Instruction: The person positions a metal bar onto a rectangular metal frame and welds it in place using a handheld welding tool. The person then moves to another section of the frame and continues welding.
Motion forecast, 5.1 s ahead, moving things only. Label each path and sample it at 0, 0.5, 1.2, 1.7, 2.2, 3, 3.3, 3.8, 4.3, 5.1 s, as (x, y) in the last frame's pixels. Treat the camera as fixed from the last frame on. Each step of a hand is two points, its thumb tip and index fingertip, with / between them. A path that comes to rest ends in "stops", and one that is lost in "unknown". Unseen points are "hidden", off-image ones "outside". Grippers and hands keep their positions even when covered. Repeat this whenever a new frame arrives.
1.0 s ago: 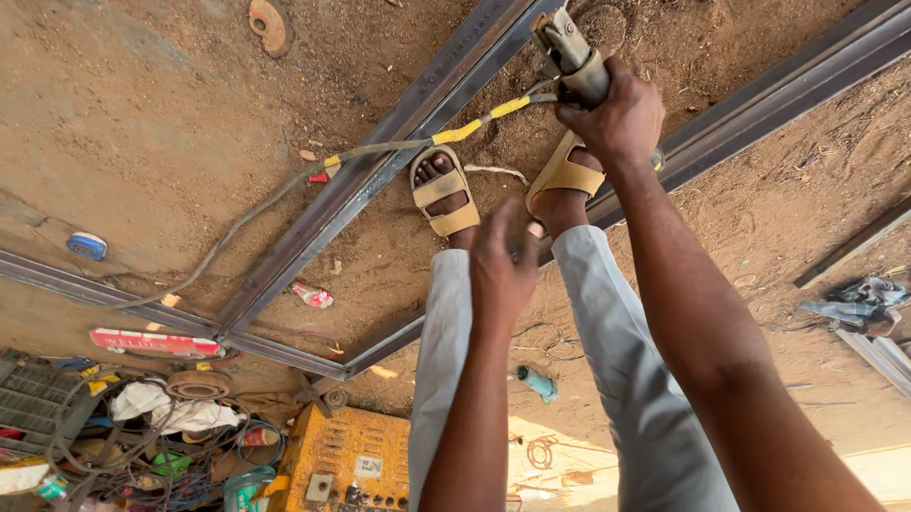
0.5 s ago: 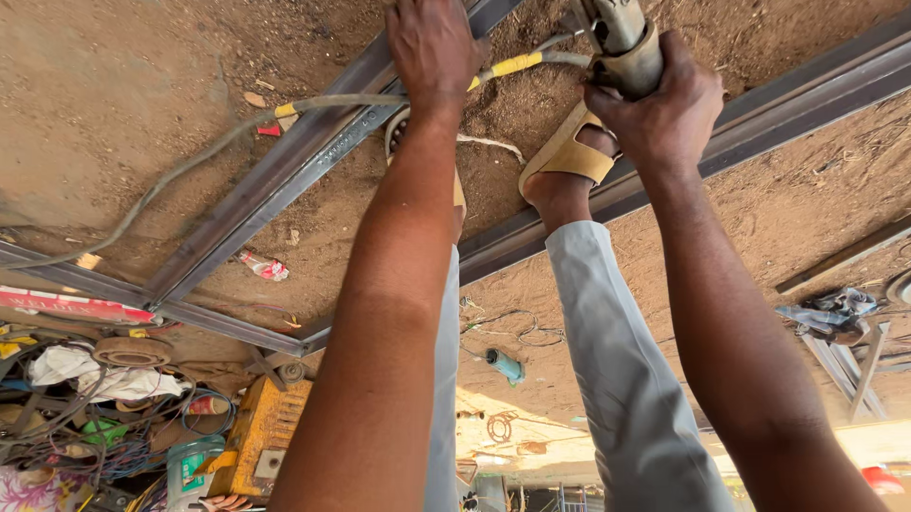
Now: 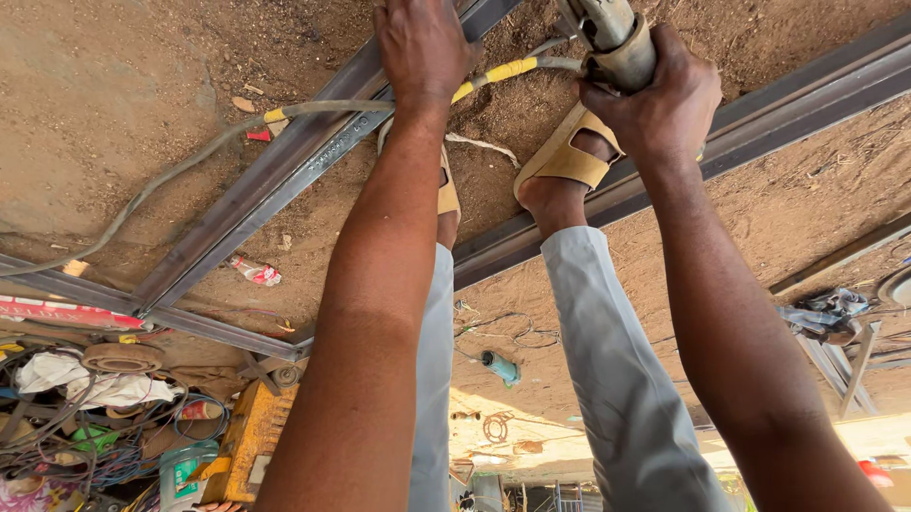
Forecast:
welding electrode holder with cable: (616, 43) (630, 25) (630, 22) (633, 22) (631, 22) (678, 47) (534, 138) (369, 315) (319, 267) (310, 244)
left hand: (478, 35)/outside (474, 44)/outside (474, 41)/outside (475, 35)/outside (473, 41)/outside (507, 27)/outside (490, 172)/(466, 134) (385, 311)/(376, 281) (314, 253)/(317, 270) (314, 233)/(308, 260)
right hand: (586, 83)/(636, 48) (593, 63)/(645, 20) (590, 63)/(638, 27) (594, 65)/(635, 19) (587, 66)/(632, 19) (605, 97)/(648, 56) (505, 186)/(536, 134) (358, 313)/(374, 286) (369, 129)/(293, 82) (394, 109)/(321, 52)

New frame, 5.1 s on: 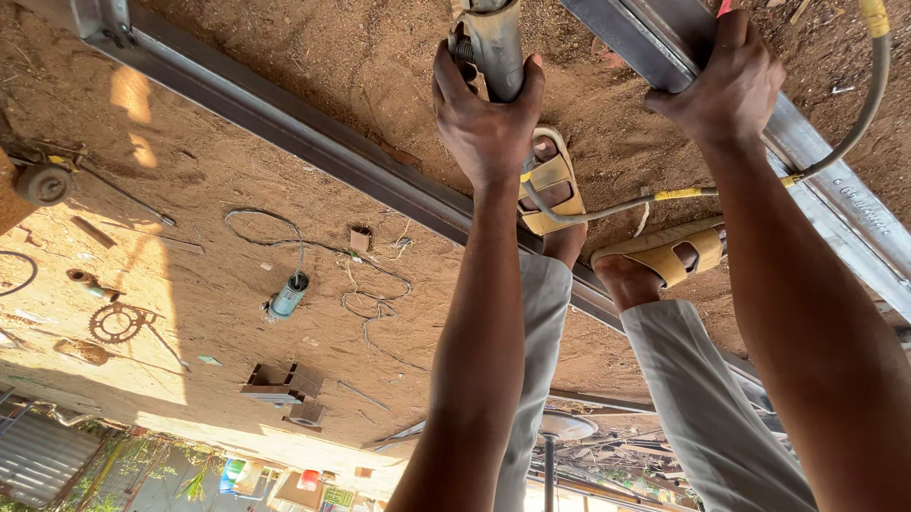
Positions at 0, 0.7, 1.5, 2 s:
right hand: (648, 93)/(735, 2) (647, 97)/(717, 28) (646, 99)/(721, 21) (648, 96)/(723, 11)

